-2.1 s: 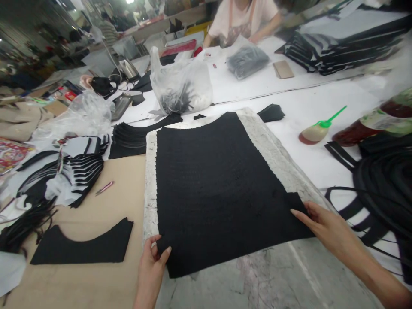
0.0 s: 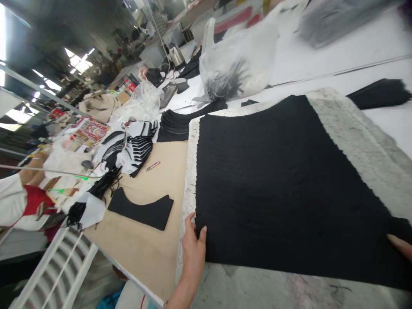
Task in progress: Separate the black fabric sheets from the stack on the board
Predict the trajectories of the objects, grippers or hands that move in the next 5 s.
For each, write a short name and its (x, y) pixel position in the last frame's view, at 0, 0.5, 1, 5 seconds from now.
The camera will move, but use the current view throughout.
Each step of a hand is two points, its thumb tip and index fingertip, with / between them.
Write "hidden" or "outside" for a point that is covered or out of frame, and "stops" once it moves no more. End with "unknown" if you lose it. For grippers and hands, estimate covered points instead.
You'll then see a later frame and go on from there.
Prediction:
curved black fabric sheet: (299, 253) (272, 248) (270, 250) hidden
left hand: (200, 224)/(193, 214) (280, 254)/(299, 244) (307, 251)/(325, 235) (149, 209)/(155, 210)

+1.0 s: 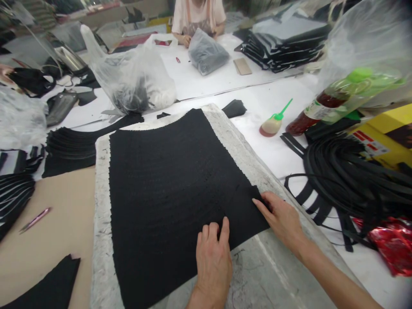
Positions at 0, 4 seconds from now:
curved black fabric sheet: (45, 294) (24, 308)
left hand: (219, 237)/(226, 217) (29, 297)/(48, 290)

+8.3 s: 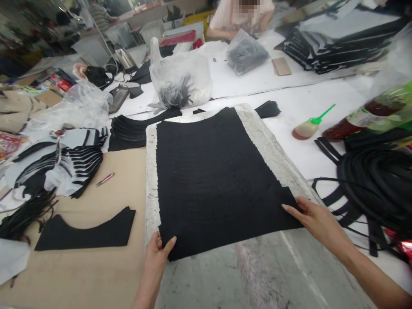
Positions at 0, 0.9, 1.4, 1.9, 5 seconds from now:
curved black fabric sheet: (232, 227) (226, 229) (241, 225) (233, 227) hidden
curved black fabric sheet: (87, 237) (87, 237) (87, 237) (87, 237) (38, 258)
left hand: (177, 235)/(169, 230) (175, 237)/(166, 236) (174, 236)/(166, 234) (174, 236)/(165, 234) (105, 232)/(111, 227)

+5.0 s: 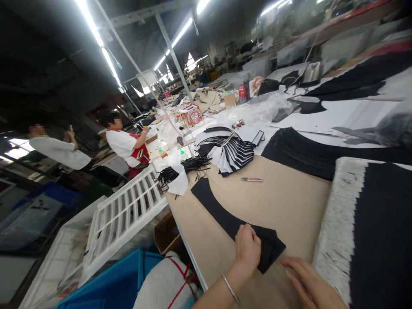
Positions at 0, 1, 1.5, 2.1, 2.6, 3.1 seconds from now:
curved black fabric sheet: (229, 222) hidden hidden (228, 261) outside outside
right hand: (289, 272)/(277, 259) (262, 250)/(256, 230) (262, 248)/(256, 230) (266, 282)/(269, 272) outside outside

